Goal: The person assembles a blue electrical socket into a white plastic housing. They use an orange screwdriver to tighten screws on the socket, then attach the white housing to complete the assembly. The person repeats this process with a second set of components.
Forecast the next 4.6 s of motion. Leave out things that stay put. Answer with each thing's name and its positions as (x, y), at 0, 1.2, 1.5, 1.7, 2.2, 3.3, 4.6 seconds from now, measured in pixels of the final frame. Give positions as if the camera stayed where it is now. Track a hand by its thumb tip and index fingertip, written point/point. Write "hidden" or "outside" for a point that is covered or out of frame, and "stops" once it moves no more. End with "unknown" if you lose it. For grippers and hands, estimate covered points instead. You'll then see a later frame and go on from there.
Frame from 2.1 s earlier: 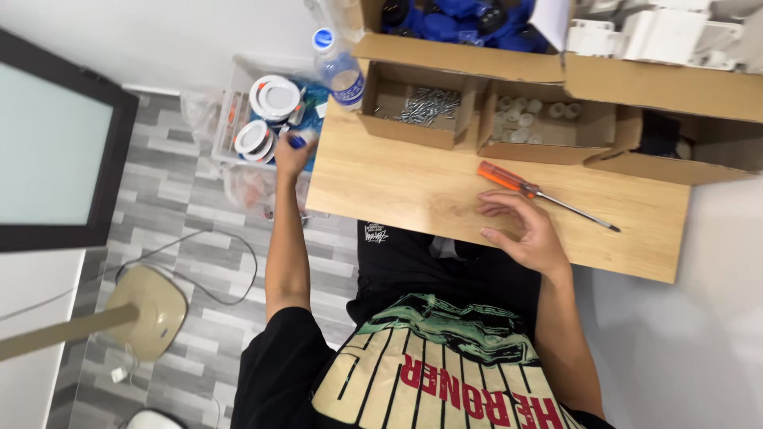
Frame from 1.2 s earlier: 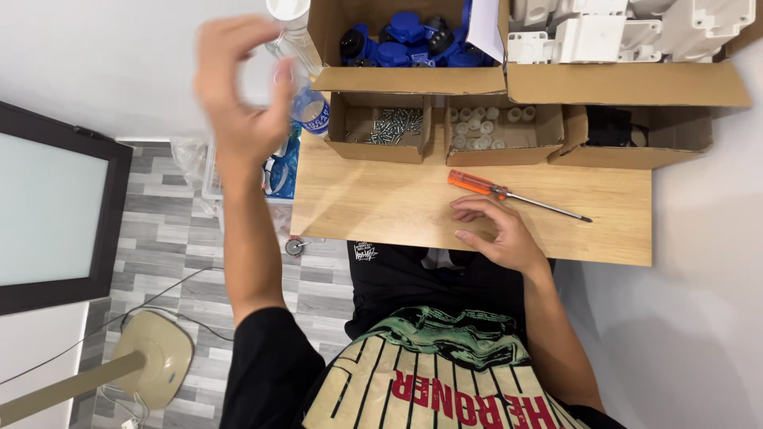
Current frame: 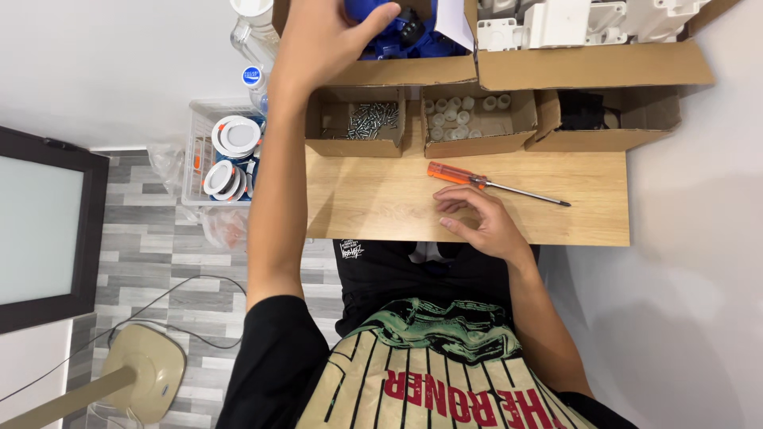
white plastic housing: (557, 21) (557, 21) hidden hidden hidden (434, 219) (436, 218)
right hand: (441, 221)/(437, 199) (549, 59)/(562, 36) unknown

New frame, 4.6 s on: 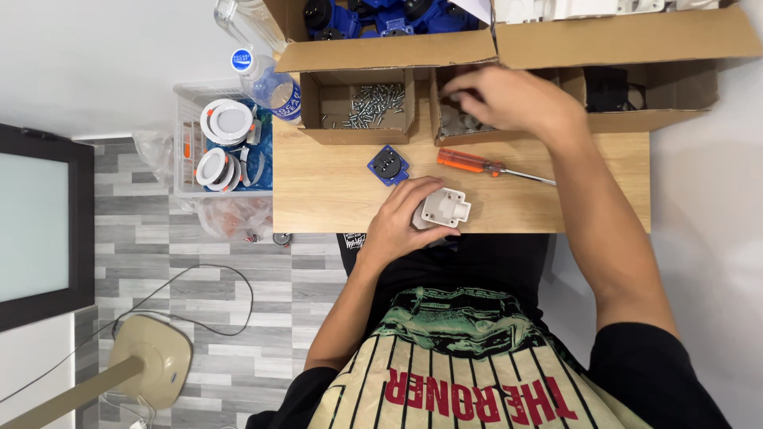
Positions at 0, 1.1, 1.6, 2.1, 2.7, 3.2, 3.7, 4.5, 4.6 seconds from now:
white plastic housing: (444, 209) (438, 199) (444, 201) (449, 204) (458, 202) (464, 205) (470, 199) (471, 206) (470, 205)
left hand: (457, 236)/(441, 184) (453, 226)/(428, 177) (458, 226)/(434, 180) (464, 227)/(439, 184) (473, 232)/(448, 192) (471, 237)/(443, 192) (474, 225)/(442, 184) stops
right hand: (465, 96)/(445, 90) (477, 218)/(478, 201) (470, 214)/(471, 202) (473, 213)/(476, 203) (493, 200)/(483, 220) (483, 219)/(479, 210) (531, 162)/(531, 172) (592, 85)/(629, 62) (590, 93)/(628, 64)

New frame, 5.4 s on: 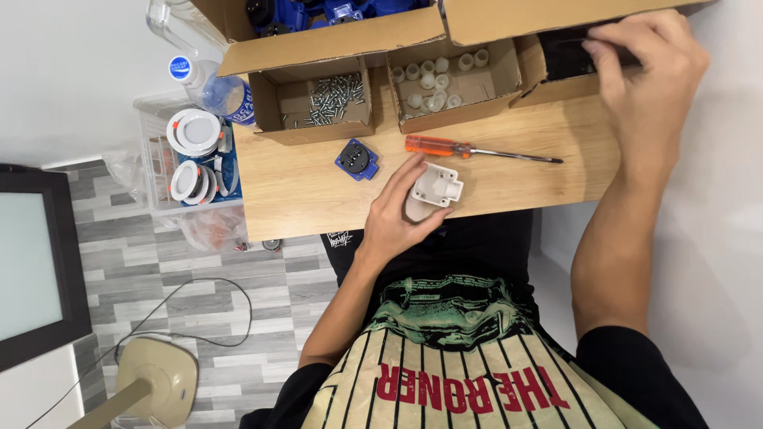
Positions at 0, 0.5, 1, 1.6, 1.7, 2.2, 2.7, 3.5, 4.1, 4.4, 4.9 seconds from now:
blue socket with black terminal block: (356, 160) (356, 160) (384, 182) (403, 191) (401, 192) (402, 192) (409, 192) stops
white plastic housing: (434, 188) (477, 152) stops
black rubber gasket: (622, 50) (406, 208) (414, 202) (409, 214) (407, 211) (400, 182) (413, 184) stops
left hand: (449, 212)/(424, 169) (382, 173)/(349, 146) (400, 203)/(385, 163) (399, 218)/(399, 205) (400, 221)/(400, 209) (396, 201)/(395, 196) (413, 217)/(395, 167) (397, 194)/(402, 192) stops
right hand: (596, 35)/(593, 31) (424, 199)/(420, 198) (421, 194)/(418, 191) (411, 195)/(402, 190) (407, 191)/(398, 187) (413, 198)/(405, 179) (424, 189)/(421, 190) stops

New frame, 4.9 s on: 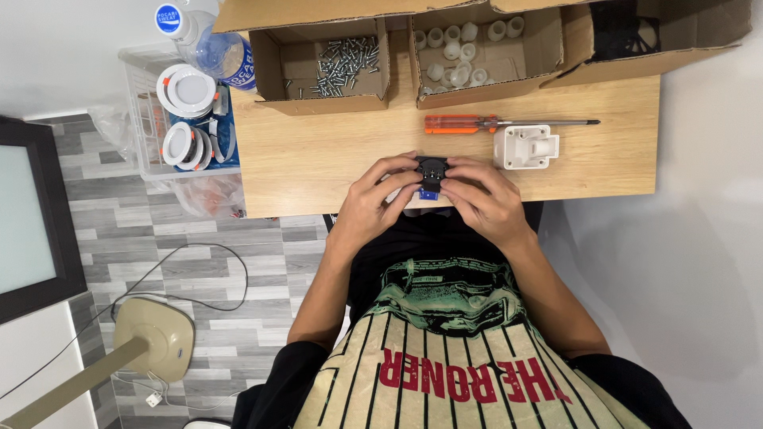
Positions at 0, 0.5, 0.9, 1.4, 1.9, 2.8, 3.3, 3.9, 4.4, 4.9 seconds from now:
blue socket with black terminal block: (432, 176) (433, 175) (434, 177) (433, 177) (435, 180) (438, 202) (440, 214) (428, 217) (404, 192) (447, 175)
white plastic housing: (527, 147) (527, 147) (527, 147) (527, 147) (527, 147) (527, 147) (527, 147) (527, 147) (512, 161) (469, 183)
black rubber gasket: (432, 174) (433, 175) (434, 180) (433, 180) (434, 185) (438, 201) (440, 208) hidden hidden hidden
left hand: (417, 184)/(423, 177) (416, 188)/(424, 187) (415, 191)/(423, 193) (428, 202)/(425, 193) (433, 204)/(417, 180) (437, 229)/(426, 187) (428, 205)/(438, 194) (439, 234)/(432, 206) (414, 213)/(400, 188) (460, 197)/(449, 164)
right hand: (440, 181)/(439, 181) (446, 181)/(444, 185) (449, 184)/(448, 188) (448, 187)/(446, 189) (459, 179)/(448, 166) (450, 190)/(452, 185) (451, 201)/(452, 197) (503, 180)/(523, 163) (477, 177)/(510, 125) (445, 197)/(464, 144)

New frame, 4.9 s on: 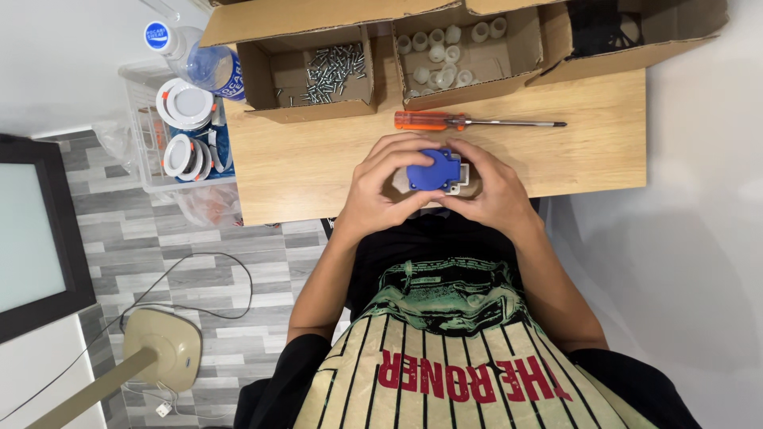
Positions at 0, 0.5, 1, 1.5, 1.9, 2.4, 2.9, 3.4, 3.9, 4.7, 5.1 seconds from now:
blue socket with black terminal block: (433, 170) (442, 173) (443, 175) (442, 174) (444, 175) (441, 175) (446, 171) (437, 183) (426, 189) (435, 174) (435, 176)
white plastic housing: (453, 178) (447, 179) (446, 179) (445, 178) (445, 179) (441, 179) (443, 175) (432, 188) (422, 193) (432, 178) (432, 179)
orange-handled screwdriver: (466, 122) (466, 122) (466, 122) (466, 122) (466, 122) (466, 122) (466, 122) (470, 123) (506, 145) (364, 79) (368, 82)
left hand: (446, 193)/(434, 160) (454, 195)/(444, 165) (455, 197)/(446, 167) (457, 192)/(444, 171) (455, 190)/(443, 173) (462, 188)/(444, 171) (458, 189)/(444, 171) (446, 205)/(439, 177) (436, 211)/(430, 183) (440, 196)/(437, 166) (441, 197)/(438, 166)
right hand: (436, 194)/(452, 141) (437, 192)/(452, 138) (435, 194)/(450, 140) (436, 191)/(451, 140) (437, 189)/(449, 140) (439, 185)/(449, 141) (455, 199)/(454, 134) (439, 134)/(432, 115) (525, 142)/(560, 117) (406, 82)/(421, 53) (403, 85)/(416, 53)

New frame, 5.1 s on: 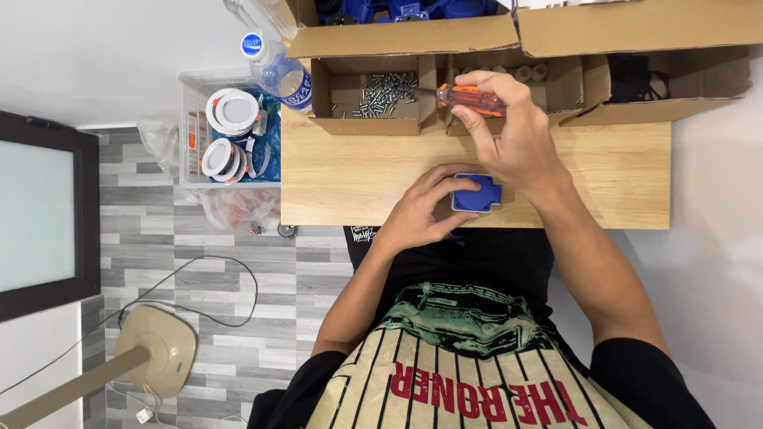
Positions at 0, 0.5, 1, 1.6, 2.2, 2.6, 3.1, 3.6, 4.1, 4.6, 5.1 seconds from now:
orange-handled screwdriver: (454, 97) (489, 112) (523, 115) (549, 138) (552, 157) (548, 160) (553, 163) (608, 163) (572, 148) (545, 141) (553, 146)
small silver screw: hidden (402, 94) (419, 90) (411, 126) (412, 150) (414, 160) (422, 171) (505, 186) (506, 180) stops
left hand: (477, 214)/(478, 185) (477, 216)/(474, 175) (447, 190)/(443, 166) (416, 137)/(406, 120) (417, 152)/(414, 147) (414, 162)/(409, 160) (425, 175)/(419, 174) (513, 202)/(502, 171) (511, 216)/(496, 175) stops
right hand: (461, 109)/(478, 83) (510, 126)/(548, 115) (558, 128)/(597, 121) (612, 147)/(643, 140) (622, 164)/(653, 151) (607, 163)/(642, 148) (607, 169)/(650, 143) (659, 165)/outside (587, 146)/(664, 72) (559, 137)/(596, 65) (518, 132)/(582, 74)

